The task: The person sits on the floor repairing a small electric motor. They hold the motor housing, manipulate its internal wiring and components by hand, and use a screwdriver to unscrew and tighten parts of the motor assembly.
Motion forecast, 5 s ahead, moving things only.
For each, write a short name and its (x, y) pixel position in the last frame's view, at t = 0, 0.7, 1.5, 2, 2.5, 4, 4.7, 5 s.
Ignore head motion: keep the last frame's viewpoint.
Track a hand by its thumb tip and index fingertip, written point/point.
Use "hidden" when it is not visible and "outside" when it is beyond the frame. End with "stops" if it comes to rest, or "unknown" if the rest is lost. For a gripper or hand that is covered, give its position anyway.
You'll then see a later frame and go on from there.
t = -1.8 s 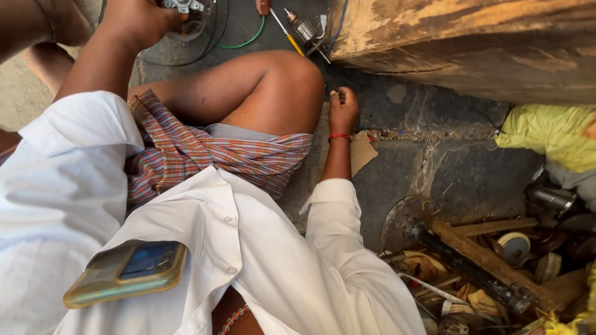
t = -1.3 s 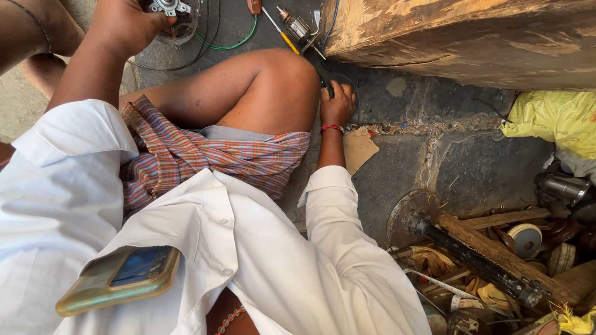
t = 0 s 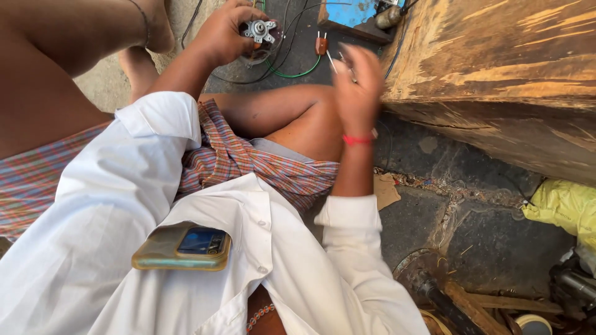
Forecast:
small electric motor with wires: (260, 38) (258, 26) (260, 27) (260, 30) (250, 22) (250, 18) (234, 30) (236, 29)
left hand: (255, 45)/(265, 19) (265, 31)/outside outside/(259, 18) (241, 5)/(260, 17) outside/(239, 5) outside outside/(216, 14) outside/(214, 12)
right hand: (338, 65)/(344, 50) (259, 25)/(265, 2) (271, 15)/outside (271, 31)/(279, 3) (264, 22)/outside (270, 23)/(278, 8) (254, 24)/(258, 11) (253, 16)/(258, 7)

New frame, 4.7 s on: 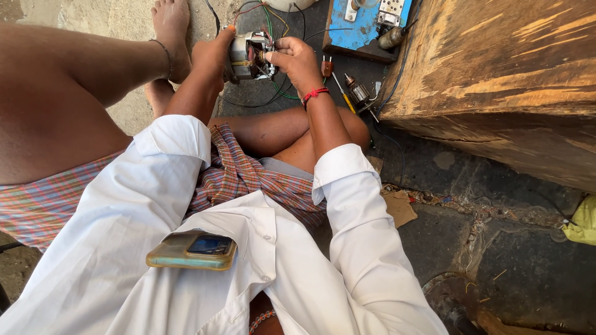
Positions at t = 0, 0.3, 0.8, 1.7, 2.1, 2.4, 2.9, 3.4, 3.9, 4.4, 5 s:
small electric motor with wires: (248, 57) (249, 55) (246, 54) (268, 34) (268, 39) (256, 48) (275, 44) (265, 45) (257, 47) (242, 52) (245, 71)
left hand: (231, 27)/(232, 44) (228, 25)/(230, 43) (224, 26)/(217, 43) (282, 37)/(249, 4) (279, 35)/(250, 11) (261, 26)/(227, 16) (284, 44)/(264, 18) (273, 36)/(246, 7) (260, 25)/(224, 5) (225, 22)/(211, 37) (230, 37)/(245, 47)
right hand: (264, 50)/(268, 38) (262, 43)/(268, 35) (287, 23)/(286, 12) (304, 45)/(297, 30) (302, 47)/(294, 31) (301, 45)/(292, 29) (304, 42)/(295, 30) (301, 40)/(291, 29) (296, 38)/(287, 30) (279, 24)/(275, 10) (272, 33)/(271, 24)

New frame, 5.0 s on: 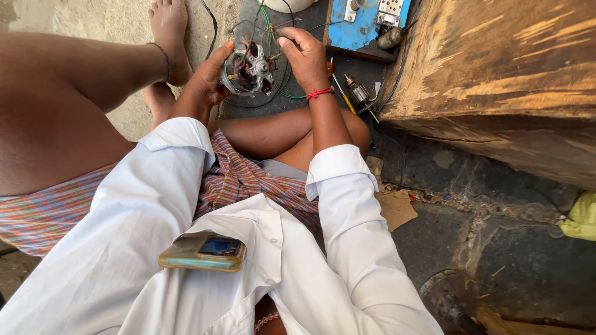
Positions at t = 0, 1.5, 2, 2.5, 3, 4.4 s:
left hand: (233, 37)/(248, 47) (217, 41)/(235, 48) (217, 44)/(236, 52) (218, 41)/(234, 45) (225, 41)/(245, 46) (230, 43)/(248, 50)
right hand: (276, 33)/(275, 24) (271, 66)/(269, 57) (275, 60)/(271, 60) (272, 67)/(279, 59) (278, 63)/(280, 60) (264, 72)/(265, 68)

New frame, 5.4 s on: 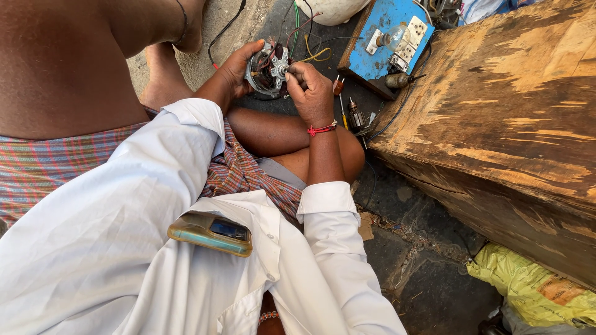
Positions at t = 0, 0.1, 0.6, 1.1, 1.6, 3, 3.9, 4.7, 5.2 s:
small electric motor with wires: (269, 70) (269, 69) (270, 69) (270, 71) (271, 72) (282, 61) (264, 66) (257, 63) (258, 63)
left hand: (264, 38)/(279, 50) (264, 37)/(281, 52) (265, 36)/(282, 51) (266, 40)/(281, 55) (266, 38)/(284, 55) (264, 27)/(294, 41) (244, 36)/(274, 53) (239, 36)/(269, 49) (241, 31)/(270, 50)
right hand: (288, 75)/(290, 69) (288, 75)/(289, 68) (287, 80)/(290, 70) (282, 83)/(285, 76) (282, 86)/(284, 79) (280, 69)/(303, 45) (391, 182)/(395, 175) (349, 179)/(358, 175) (350, 169)/(356, 167)

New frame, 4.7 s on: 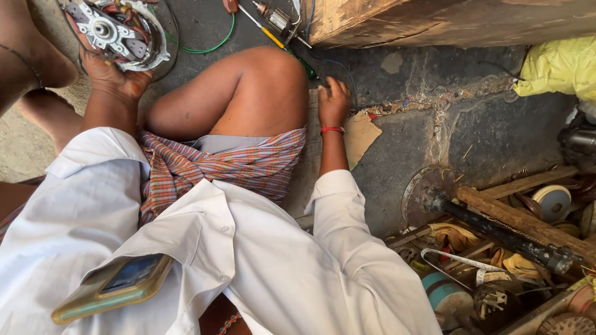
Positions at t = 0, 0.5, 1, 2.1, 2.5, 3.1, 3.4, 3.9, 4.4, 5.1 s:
small electric motor with wires: (119, 33) (120, 33) (141, 22) (153, 8) (151, 12) (146, 19) (140, 22) stops
small dark metal tool: hidden hidden (345, 66) outside outside (339, 37) (326, 76) (321, 77) hidden hidden
left hand: (67, 18)/(119, 6) (64, 10)/(118, 7) (93, 1)/outside outside outside outside outside (96, 4)/outside (95, 2)/(142, 4) outside
right hand: (321, 85)/(328, 75) (315, 74)/(320, 67) (337, 57)/(343, 52) (156, 4)/outside outside (324, 30)/(328, 25) (316, 67)/(320, 62) (316, 68)/(318, 62) (316, 67)/(318, 61) (326, 59)/(331, 56)

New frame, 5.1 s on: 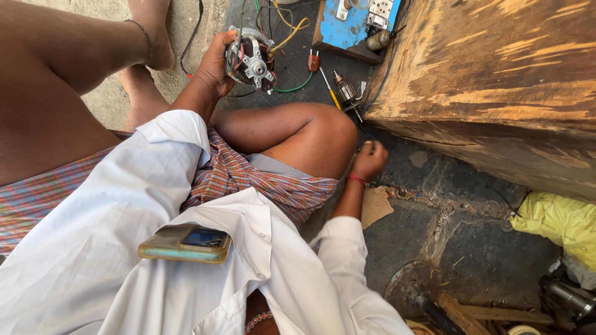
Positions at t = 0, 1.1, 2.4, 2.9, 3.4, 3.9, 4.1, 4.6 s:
small electric motor with wires: (250, 59) (294, 37) (307, 50) (316, 43) (264, 28) (252, 46) (254, 54) (254, 65)
left hand: (232, 34)/(257, 38) (299, 43)/(286, 7) (315, 68)/(312, 12) (320, 57)/(312, 10) outside (230, 14)/(266, 26) (233, 25)/(267, 36) (237, 40)/(267, 50)
right hand: (370, 138)/(374, 137) (305, 51)/(283, 47) (327, 48)/(308, 24) (320, 41)/(308, 24) (327, 38)/(313, 35) (309, 60)/(308, 49) (310, 62)/(307, 52) (311, 67)/(310, 57)

